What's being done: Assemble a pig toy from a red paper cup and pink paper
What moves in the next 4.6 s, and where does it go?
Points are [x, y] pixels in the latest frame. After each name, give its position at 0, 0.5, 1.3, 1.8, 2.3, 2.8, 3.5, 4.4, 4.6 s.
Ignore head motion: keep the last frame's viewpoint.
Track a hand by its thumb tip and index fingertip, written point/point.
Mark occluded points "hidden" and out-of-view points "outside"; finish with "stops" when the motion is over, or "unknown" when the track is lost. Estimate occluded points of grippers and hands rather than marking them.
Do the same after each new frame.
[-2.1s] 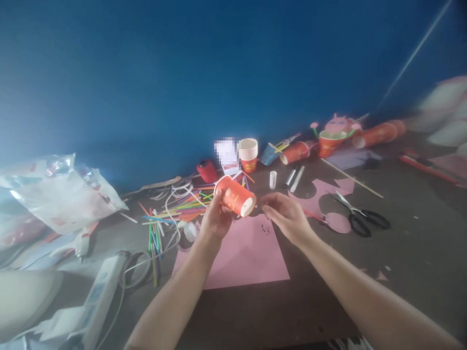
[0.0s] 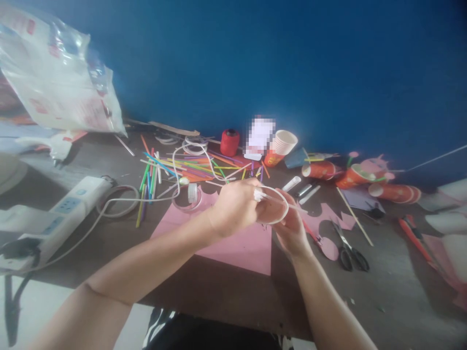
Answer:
red paper cup with white straws: [272, 207] [270, 208] [270, 197] [268, 197] [289, 187] [285, 185] [282, 187] [273, 188] [269, 190]
left hand: [270, 204]/[265, 199] [265, 206]/[263, 202] [271, 182]/[266, 181] [276, 175]/[271, 182] [281, 173]/[274, 166] [268, 185]/[261, 187] [271, 180]/[263, 185] [265, 185]/[262, 167] [271, 198]/[266, 164]
right hand: [267, 216]/[277, 191] [266, 217]/[275, 191] [266, 212]/[273, 193] [271, 217]/[267, 198] [290, 202]/[285, 190] [287, 202]/[285, 191] [283, 204]/[283, 191] [276, 204]/[279, 194] [265, 208]/[270, 198]

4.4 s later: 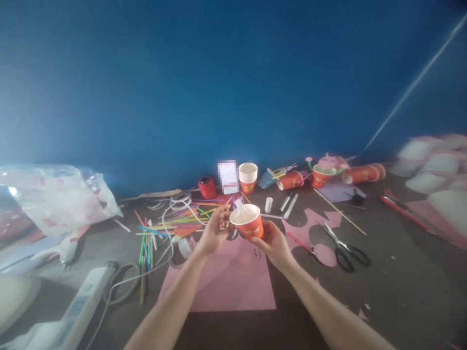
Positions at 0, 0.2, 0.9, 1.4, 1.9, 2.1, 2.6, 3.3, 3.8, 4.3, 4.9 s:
red paper cup with white straws: [248, 223] [245, 226] [245, 233] [246, 234] [243, 233] [244, 234] [245, 234] [249, 235] [252, 233] [251, 234] [251, 239]
left hand: [236, 226]/[232, 209] [243, 236]/[234, 206] [248, 244]/[244, 218] [247, 245]/[245, 220] [245, 243]/[243, 220] [244, 242]/[243, 219] [246, 244]/[244, 225] [250, 248]/[244, 217] [239, 233]/[242, 237] [247, 245]/[245, 231] [248, 245]/[241, 240]
right hand: [253, 238]/[257, 225] [247, 244]/[251, 231] [262, 232]/[259, 230] [267, 234]/[260, 234] [264, 232]/[257, 229] [265, 233]/[256, 228] [272, 230]/[260, 229] [253, 246]/[255, 223] [257, 237]/[260, 219] [256, 240]/[258, 221] [251, 224]/[252, 227]

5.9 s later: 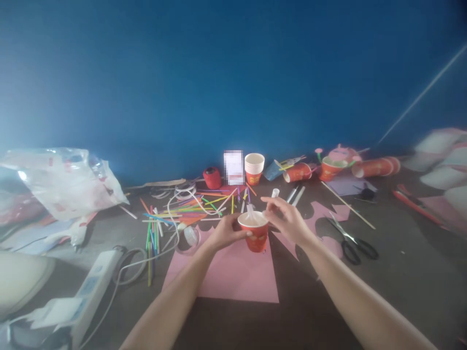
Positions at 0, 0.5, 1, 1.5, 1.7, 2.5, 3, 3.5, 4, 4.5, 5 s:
red paper cup with white straws: [254, 231] [263, 248] [259, 242] [258, 233] [257, 232] [250, 231] [257, 220] [257, 230] [253, 229] [260, 224] [262, 232]
left hand: [253, 235]/[249, 224] [259, 253]/[258, 238] [254, 225]/[253, 226] [256, 227]/[255, 228] [255, 228]/[255, 229] [237, 210]/[240, 206] [238, 229]/[238, 202] [242, 223]/[242, 207] [245, 224]/[242, 211] [253, 238]/[256, 232] [251, 234]/[255, 233]
right hand: [263, 213]/[261, 201] [264, 224]/[264, 225] [259, 227]/[263, 226] [261, 226]/[259, 227] [261, 227]/[260, 230] [262, 222]/[261, 223] [269, 211]/[270, 216] [263, 219]/[261, 220] [266, 217]/[265, 212] [262, 229]/[257, 225] [261, 232]/[258, 226]

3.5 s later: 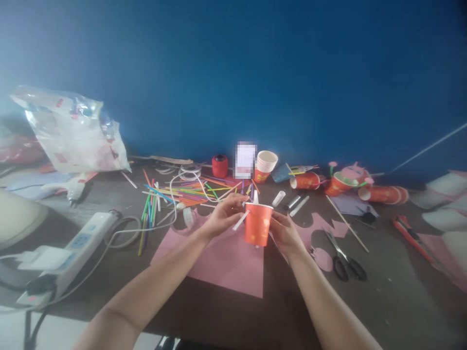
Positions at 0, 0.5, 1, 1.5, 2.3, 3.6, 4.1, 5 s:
red paper cup with white straws: [258, 225] [253, 223] [263, 220] [263, 228] [259, 249] [261, 261] [261, 268] [257, 253]
left hand: [246, 214]/[248, 199] [247, 216]/[247, 203] [252, 231]/[258, 226] [251, 227]/[256, 226] [254, 232]/[255, 228] [258, 236]/[258, 233] [256, 244]/[253, 246] [243, 231]/[242, 232]
right hand: [265, 216]/[262, 216] [269, 214]/[268, 210] [264, 225]/[260, 220] [263, 227]/[261, 220] [270, 233]/[265, 232] [259, 236]/[260, 234] [257, 243]/[260, 241] [272, 229]/[260, 223]

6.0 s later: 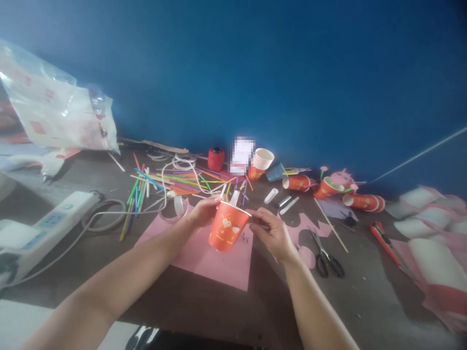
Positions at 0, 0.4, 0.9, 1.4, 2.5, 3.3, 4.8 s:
red paper cup with white straws: [228, 227] [227, 228] [229, 231] [229, 231] [239, 223] [242, 224] [243, 225]
left hand: [219, 200]/[220, 206] [219, 201]/[219, 207] [229, 202]/[223, 211] [231, 201]/[226, 211] [246, 210]/[243, 211] [245, 208]/[241, 212] [243, 212]/[245, 210]
right hand: [251, 225]/[246, 212] [254, 236]/[247, 212] [251, 225]/[248, 221] [247, 229]/[245, 219] [255, 216]/[245, 205] [254, 218]/[246, 213] [251, 217]/[246, 218]

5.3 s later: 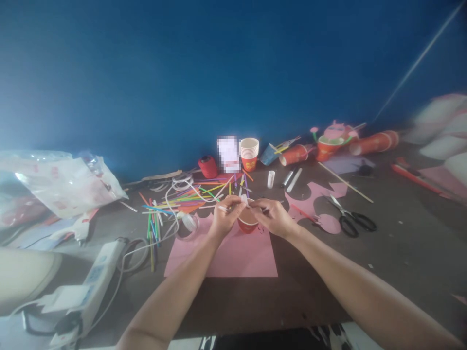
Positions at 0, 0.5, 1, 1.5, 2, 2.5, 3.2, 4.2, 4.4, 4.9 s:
red paper cup with white straws: [248, 220] [248, 219] [249, 210] [250, 211] [242, 208] [240, 204] [242, 204] [248, 204] [248, 205] [254, 197]
left hand: [244, 204]/[246, 203] [248, 207]/[249, 205] [257, 227]/[249, 195] [255, 225]/[250, 198] [247, 215]/[239, 192] [245, 211]/[237, 192] [244, 211]/[237, 191] [218, 198]/[217, 187] [197, 197]/[210, 189] [237, 290]/[245, 261]
right hand: [253, 211]/[246, 207] [250, 212]/[247, 205] [251, 208]/[250, 208] [251, 209]/[249, 204] [253, 212]/[252, 192] [239, 220]/[241, 204] [241, 218]/[242, 204] [245, 212]/[250, 205] [245, 211]/[250, 205] [251, 199]/[254, 197]

